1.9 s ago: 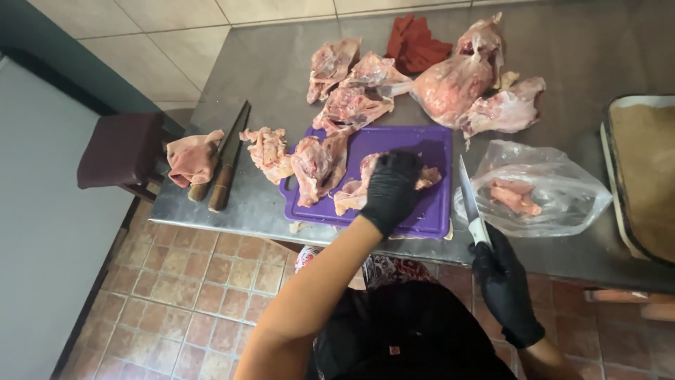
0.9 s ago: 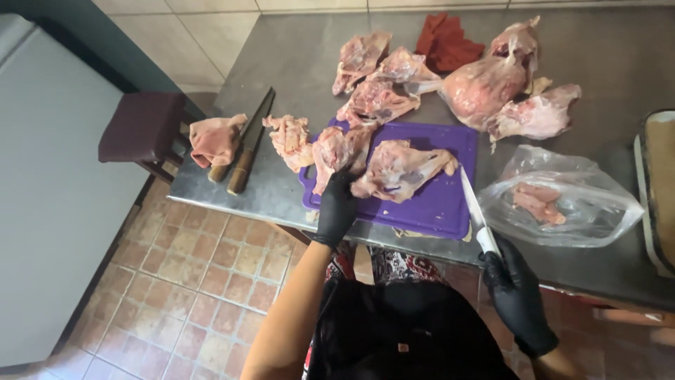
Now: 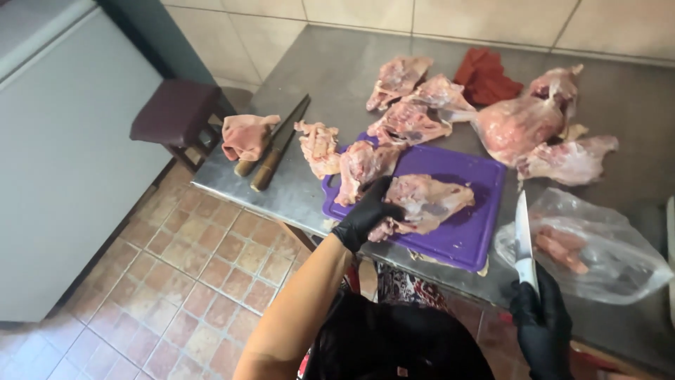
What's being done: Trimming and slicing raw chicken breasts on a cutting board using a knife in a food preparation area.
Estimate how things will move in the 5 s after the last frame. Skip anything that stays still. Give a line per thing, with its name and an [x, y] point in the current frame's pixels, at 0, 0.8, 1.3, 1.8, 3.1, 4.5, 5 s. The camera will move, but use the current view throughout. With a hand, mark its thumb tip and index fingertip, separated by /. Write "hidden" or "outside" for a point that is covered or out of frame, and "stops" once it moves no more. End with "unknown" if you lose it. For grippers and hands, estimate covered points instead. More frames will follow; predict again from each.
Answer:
white-handled knife: [524, 248] [520, 246] [553, 260] [556, 256] [458, 228] [436, 229] [430, 220]
raw chicken carcass piece: [421, 205] [362, 100] [356, 107] stops
raw chicken carcass piece with pale skin: [567, 161] [567, 161] [589, 162] [570, 143] [445, 203] [441, 201] [436, 202]
left hand: [404, 211]/[396, 174] [384, 107]/[383, 88] [586, 176]/[618, 127] [549, 166]/[546, 128] [424, 204]/[426, 205] [410, 215]/[409, 205] [409, 214]/[408, 215]
right hand: [523, 288]/[533, 265] [525, 281]/[534, 258] [545, 293]/[561, 278] [547, 286]/[561, 269] [470, 269]/[474, 242] [449, 260]/[444, 230] [447, 255]/[437, 224]

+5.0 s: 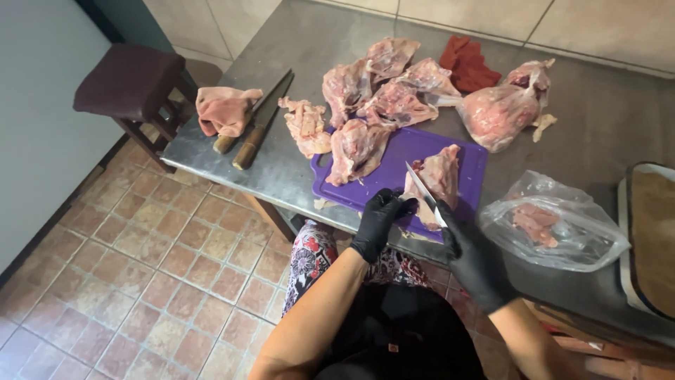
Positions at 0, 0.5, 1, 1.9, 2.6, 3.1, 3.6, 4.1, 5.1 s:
white-handled knife: [430, 202] [443, 231] [444, 217] [443, 237] [428, 214] [438, 233] [485, 244] [456, 234] [454, 230]
raw chicken carcass piece with pale skin: [435, 185] [433, 185] [433, 186] [430, 183] [433, 183] [430, 181] [432, 182] [428, 185] [422, 176]
strip of chicken skin: hidden hidden hidden [398, 195] [403, 199] [394, 207] [405, 211] [416, 215] [414, 208]
left hand: [407, 196]/[405, 198] [402, 198]/[403, 194] [408, 192]/[402, 197] [395, 202]/[389, 192] [399, 197]/[399, 189] [387, 203]/[391, 206] [437, 220]/[428, 203] [422, 224]/[412, 221] [417, 222]/[409, 214]
right hand: [447, 235]/[437, 206] [468, 274]/[455, 236] [469, 264]/[456, 226] [470, 278]/[453, 237] [460, 256]/[439, 219] [454, 264]/[435, 225] [500, 281]/[497, 248] [484, 276]/[472, 237] [472, 270]/[476, 249]

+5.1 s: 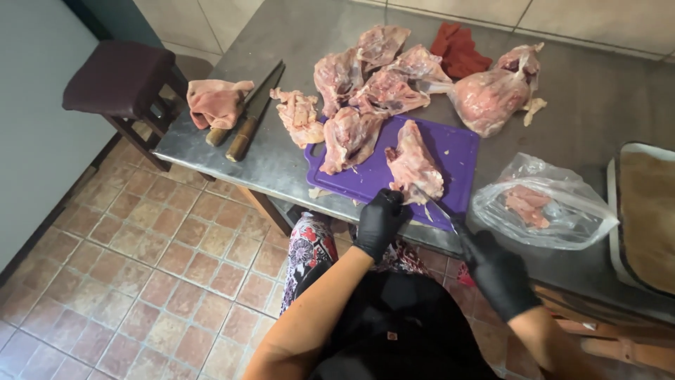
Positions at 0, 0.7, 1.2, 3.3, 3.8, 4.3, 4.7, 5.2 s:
white-handled knife: [446, 214] [423, 203] [432, 202] [497, 225] [464, 243] [464, 253] [458, 225] [427, 193]
raw chicken carcass piece with pale skin: [413, 163] [416, 161] [412, 159] [431, 161] [426, 169] [415, 177] [424, 172] [420, 174]
strip of chicken skin: [406, 194] [405, 196] [402, 195] [291, 84] [309, 97] hidden hidden hidden
left hand: [410, 209]/[402, 201] [405, 208]/[399, 201] [399, 209]/[389, 203] [323, 109]/[312, 78] [433, 179]/[418, 178] [400, 162]/[408, 143] [409, 174]/[401, 158] [398, 171]/[396, 162]
right hand: [464, 253]/[468, 233] [439, 226]/[421, 198] [448, 229]/[435, 206] [509, 255]/[511, 230] [474, 263]/[472, 240] [482, 283]/[479, 255] [470, 256]/[469, 228] [438, 226]/[437, 198]

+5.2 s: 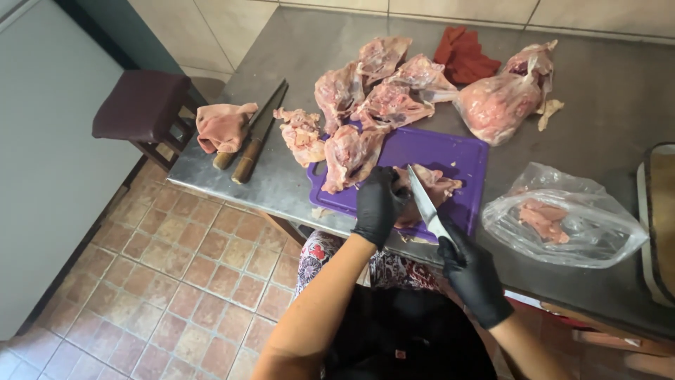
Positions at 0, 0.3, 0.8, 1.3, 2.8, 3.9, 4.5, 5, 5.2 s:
white-handled knife: [429, 212] [414, 184] [407, 186] [414, 206] [436, 234] [446, 197] [438, 213] [433, 210] [431, 202]
raw chicken carcass piece with pale skin: [422, 192] [419, 192] [423, 190] [422, 189] [426, 194] [395, 198] [395, 194] [401, 193] [399, 188]
left hand: [400, 188]/[397, 179] [402, 188]/[394, 178] [402, 188]/[395, 178] [409, 189]/[400, 180] [412, 225]/[406, 157] [409, 216]/[392, 172] [408, 212]/[366, 179] [411, 218]/[380, 182] [407, 213]/[375, 175]
right hand: [442, 247]/[439, 217] [426, 210]/[426, 183] [421, 213]/[421, 190] [422, 210]/[420, 196] [457, 265]/[449, 236] [451, 219]/[450, 201] [442, 232]/[440, 214] [426, 214]/[425, 202] [436, 218]/[433, 189]

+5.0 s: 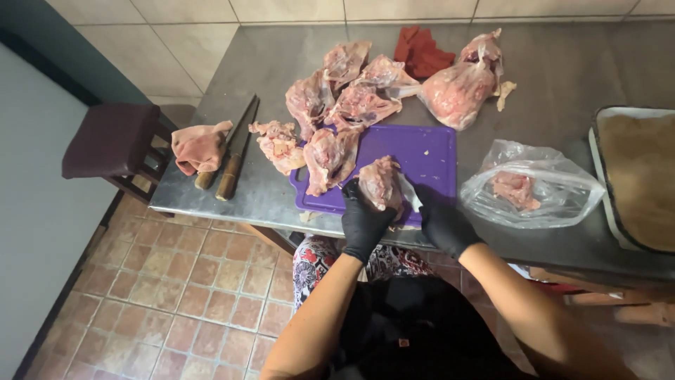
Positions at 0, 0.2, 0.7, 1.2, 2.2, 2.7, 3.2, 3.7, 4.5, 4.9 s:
white-handled knife: [412, 197] [410, 191] [511, 215] [535, 218] [477, 223] [429, 204] [420, 195] [427, 199] [418, 238] [414, 247]
raw chicken carcass piece with pale skin: [381, 187] [378, 184] [380, 169] [371, 172] [380, 169] [404, 183] [401, 186] [402, 184] stops
left hand: [394, 210]/[360, 180] [389, 205]/[354, 175] [389, 188]/[372, 143] [531, 243]/[544, 205] [381, 155]/[362, 142] [406, 174]/[402, 150] [411, 180]/[399, 156] [410, 180]/[396, 157] [410, 172]/[391, 160] [402, 170]/[386, 166]
right hand: [406, 202]/[404, 191] [417, 206]/[410, 179] [515, 239]/[520, 210] [537, 231]/[547, 205] [515, 254]/[497, 221] [477, 221]/[430, 205] [455, 205]/[418, 197] [463, 208]/[429, 202] [426, 250]/[418, 230] [424, 256]/[418, 242]

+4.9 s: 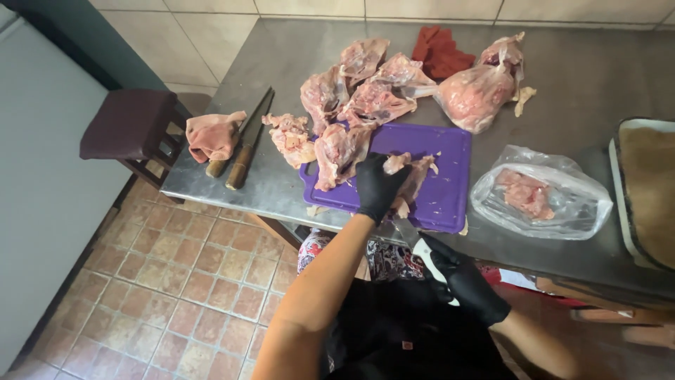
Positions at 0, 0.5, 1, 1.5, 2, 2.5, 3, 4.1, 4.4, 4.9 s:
white-handled knife: [419, 246] [421, 232] [447, 217] [479, 226] [563, 234] [540, 231] [554, 239] [469, 241] [450, 240] [458, 239]
raw chicken carcass piece with pale skin: [408, 178] [387, 160] [391, 167] [384, 166] [384, 166] [384, 166] [384, 166] [408, 176] [408, 177] [415, 177]
small scrap of chicken meat: [402, 209] [404, 184] [416, 182] [462, 180] hidden hidden hidden hidden hidden hidden
left hand: [412, 168]/[397, 163] [367, 167]/[361, 156] [394, 172]/[380, 156] [433, 187]/[439, 175] [507, 196]/[508, 184] [534, 222]/[540, 190] [515, 202]/[525, 182] [367, 184]/[367, 175] [384, 186]/[373, 186] [396, 181]/[386, 142]
right hand: [429, 256]/[424, 241] [433, 236]/[419, 223] [456, 227]/[452, 211] [495, 244]/[490, 224] [571, 249]/[568, 236] [545, 231]/[542, 219] [571, 266]/[569, 243] [488, 271]/[481, 242] [471, 268]/[462, 239] [478, 268]/[473, 240]

